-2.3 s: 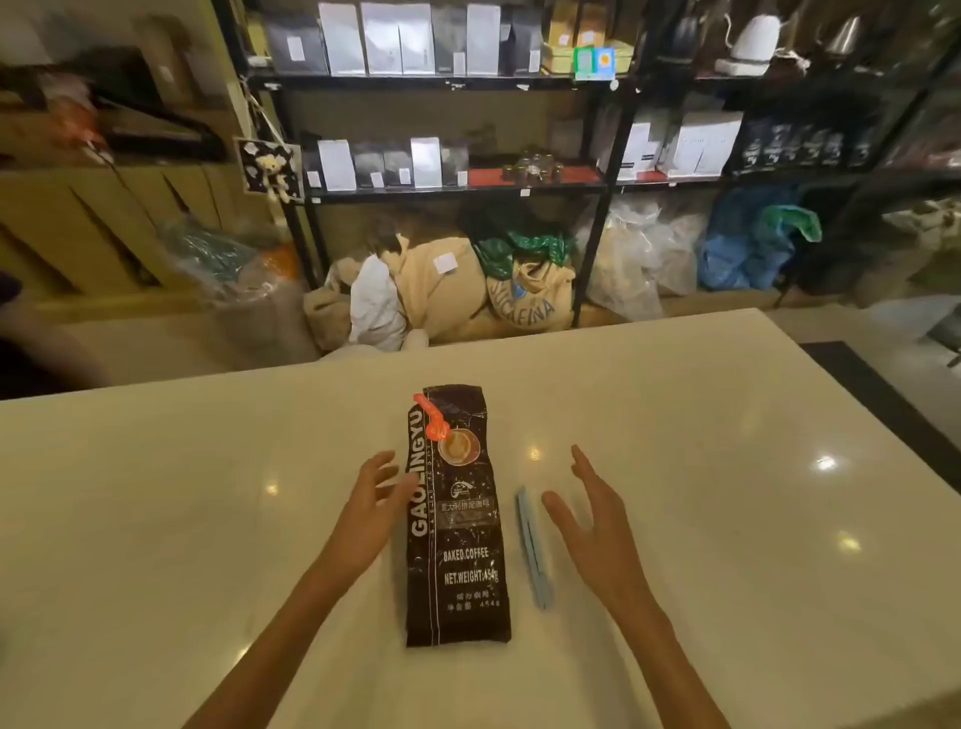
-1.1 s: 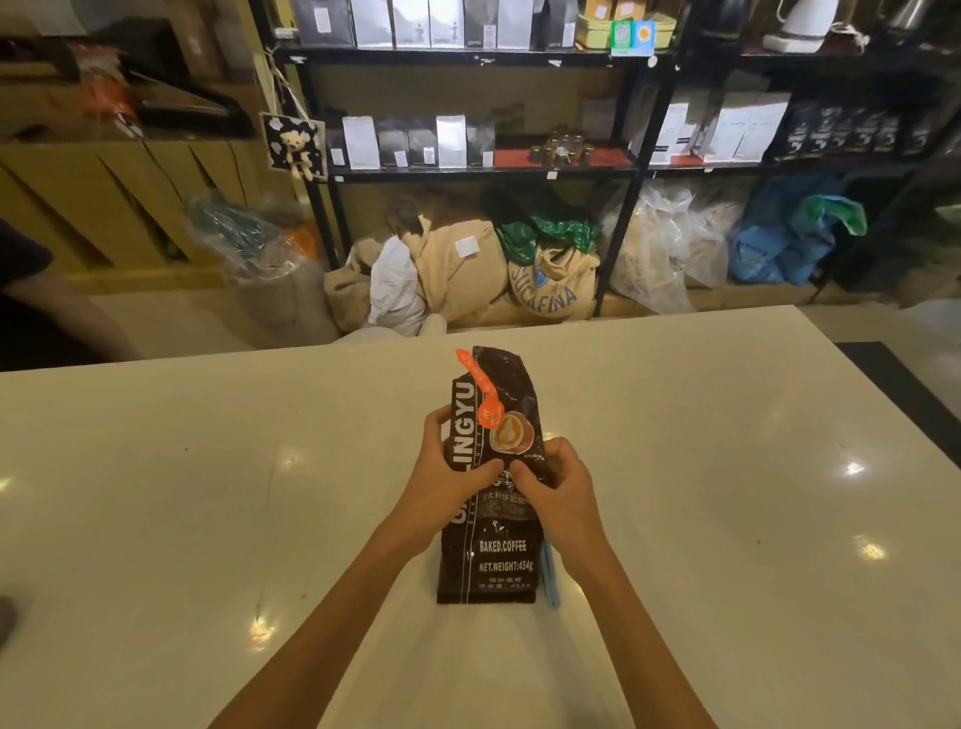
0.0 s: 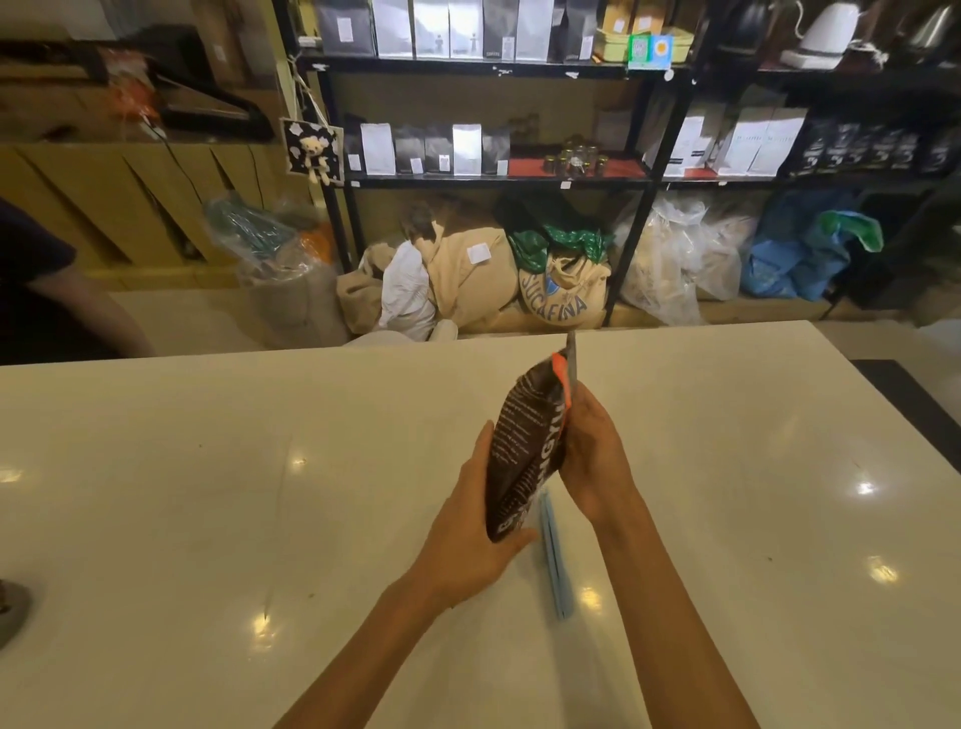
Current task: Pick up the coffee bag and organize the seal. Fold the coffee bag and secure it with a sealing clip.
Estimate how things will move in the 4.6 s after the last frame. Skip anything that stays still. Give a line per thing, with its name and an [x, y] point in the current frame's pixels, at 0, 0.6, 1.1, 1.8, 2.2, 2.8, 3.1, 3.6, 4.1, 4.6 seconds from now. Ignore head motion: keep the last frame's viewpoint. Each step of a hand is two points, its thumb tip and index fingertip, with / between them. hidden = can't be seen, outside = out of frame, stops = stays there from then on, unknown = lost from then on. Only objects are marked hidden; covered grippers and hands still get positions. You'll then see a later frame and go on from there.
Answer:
dark brown coffee bag: [529, 443] [506, 430] [492, 454] [458, 466] [468, 453] [476, 456] [470, 445] [471, 457] [469, 458] [479, 480]
left hand: [542, 526]/[492, 423] [491, 505]/[454, 422] [498, 503]/[469, 423] [437, 482]/[456, 474] [400, 370]/[395, 351] [486, 337]/[493, 339] [491, 315]/[497, 309] [448, 440]/[464, 443] [463, 474]/[418, 391] [460, 475]/[452, 422]
right hand: [559, 389]/[532, 383] [553, 414]/[522, 361] [518, 410]/[491, 393] [583, 251]/[558, 242] [454, 467]/[478, 440] [498, 447]/[495, 448] [492, 452]/[486, 451] [502, 442]/[479, 452] [499, 442]/[516, 394] [503, 473]/[506, 435]

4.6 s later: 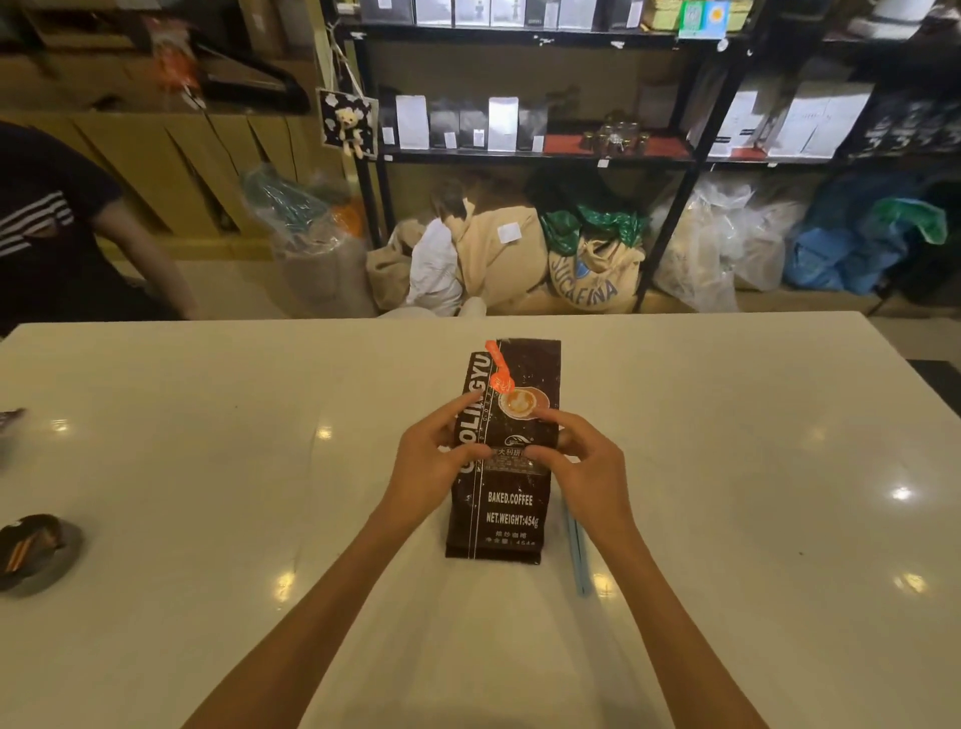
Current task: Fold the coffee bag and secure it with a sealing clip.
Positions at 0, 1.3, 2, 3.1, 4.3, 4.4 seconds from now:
dark brown coffee bag: [506, 454] [506, 486] [502, 490] [514, 500] stops
light blue sealing clip: [578, 549] [578, 549] [594, 477] [536, 492] [557, 464] [540, 461]
left hand: [487, 447]/[481, 394] [486, 435]/[480, 444] [473, 463]/[492, 464] [492, 448]/[501, 462] [503, 462]/[478, 426] [502, 465]/[478, 424]
right hand: [530, 448]/[536, 410] [538, 445]/[527, 463] [619, 507]/[605, 488] [529, 513]/[534, 501] [591, 478]/[578, 466] [573, 473]/[572, 455]

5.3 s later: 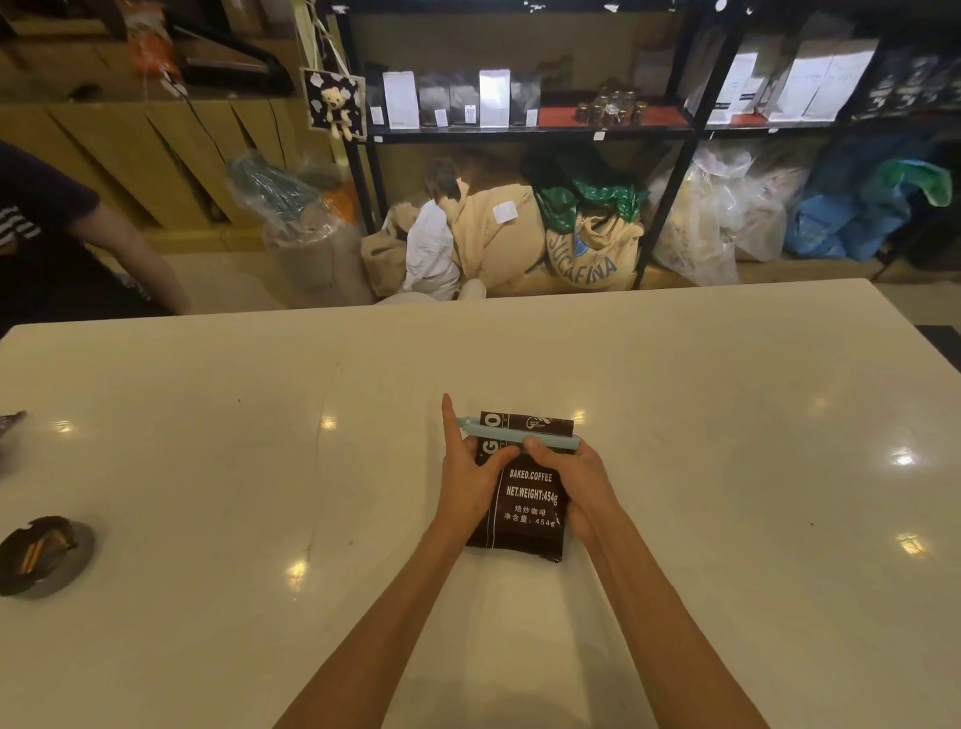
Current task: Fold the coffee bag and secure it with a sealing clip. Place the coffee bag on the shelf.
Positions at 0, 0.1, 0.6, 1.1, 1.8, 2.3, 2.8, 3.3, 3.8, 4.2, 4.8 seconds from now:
dark brown coffee bag: [524, 487] [524, 486] [522, 486] [519, 488] [520, 486] [518, 473] [518, 476] [522, 484] [843, 571] outside outside
light blue sealing clip: [518, 434] [518, 434] [515, 433] [513, 435] [514, 435] [512, 422] [511, 426] [519, 433] [859, 507] outside outside
left hand: [514, 445]/[447, 396] [512, 444]/[454, 399] [497, 430]/[487, 428] [493, 433]/[487, 425] [490, 427]/[486, 421] [502, 442]/[489, 428] [479, 440]/[489, 441] [491, 449]/[498, 443] [813, 535]/[804, 520] outside outside
right hand: [526, 442]/[533, 434] [527, 441]/[534, 435] [525, 439]/[534, 433] [524, 440]/[534, 434] [521, 440]/[534, 434] [528, 426]/[554, 405] [560, 432]/[534, 448] [560, 458]/[544, 468] [922, 582]/[867, 560] outside outside

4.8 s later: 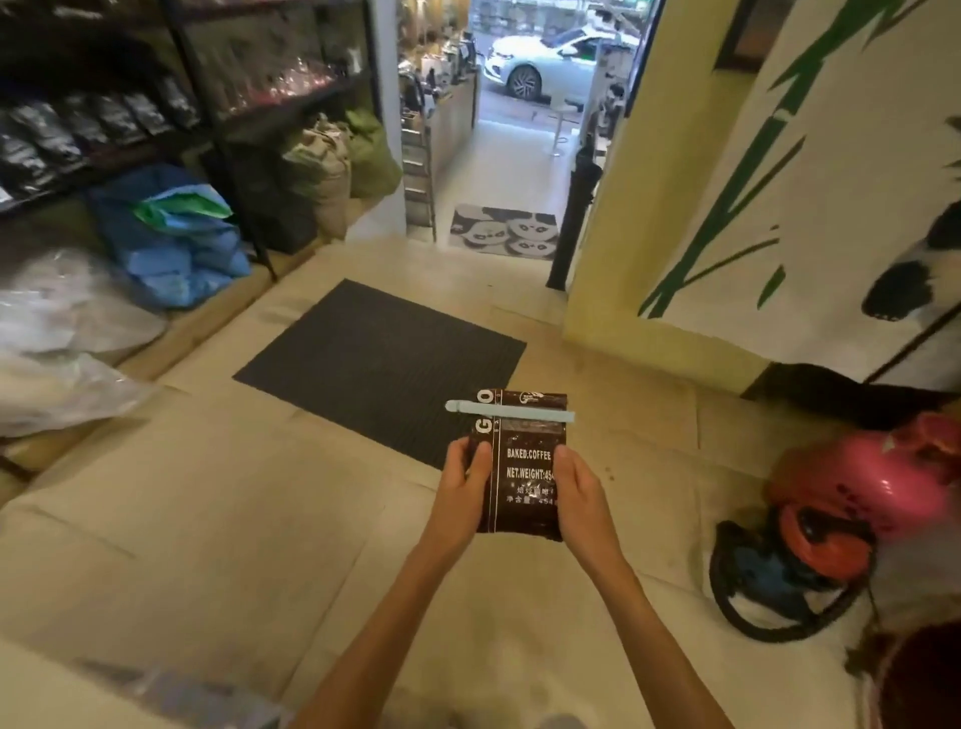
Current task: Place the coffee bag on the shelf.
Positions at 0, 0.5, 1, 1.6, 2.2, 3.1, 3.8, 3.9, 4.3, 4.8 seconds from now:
dark brown coffee bag: [520, 463] [354, 330] [98, 290] outside outside outside outside outside outside outside
light blue sealing clip: [510, 412] [330, 299] [53, 266] outside outside outside outside outside outside outside
left hand: [487, 447]/[488, 439] [325, 323]/[325, 329] [58, 290]/[63, 297] outside outside outside outside outside outside outside
right hand: [559, 451]/[533, 453] [373, 302]/[364, 312] [111, 258]/[103, 270] outside outside outside outside outside outside outside

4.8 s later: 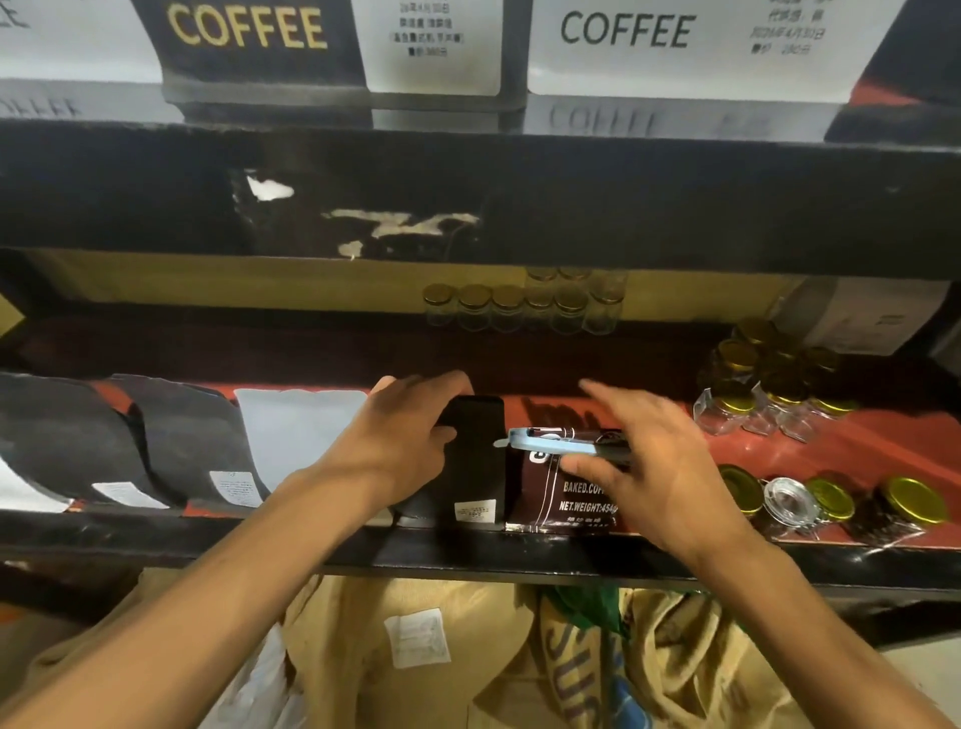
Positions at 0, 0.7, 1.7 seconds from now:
light blue sealing clip: [556, 443] [590, 446] [564, 445]
left hand: [459, 421]/[478, 399] [542, 429]/[563, 405] [471, 523]/[481, 403]
right hand: [567, 450]/[582, 377] [672, 498]/[628, 479] [546, 517]/[582, 413]

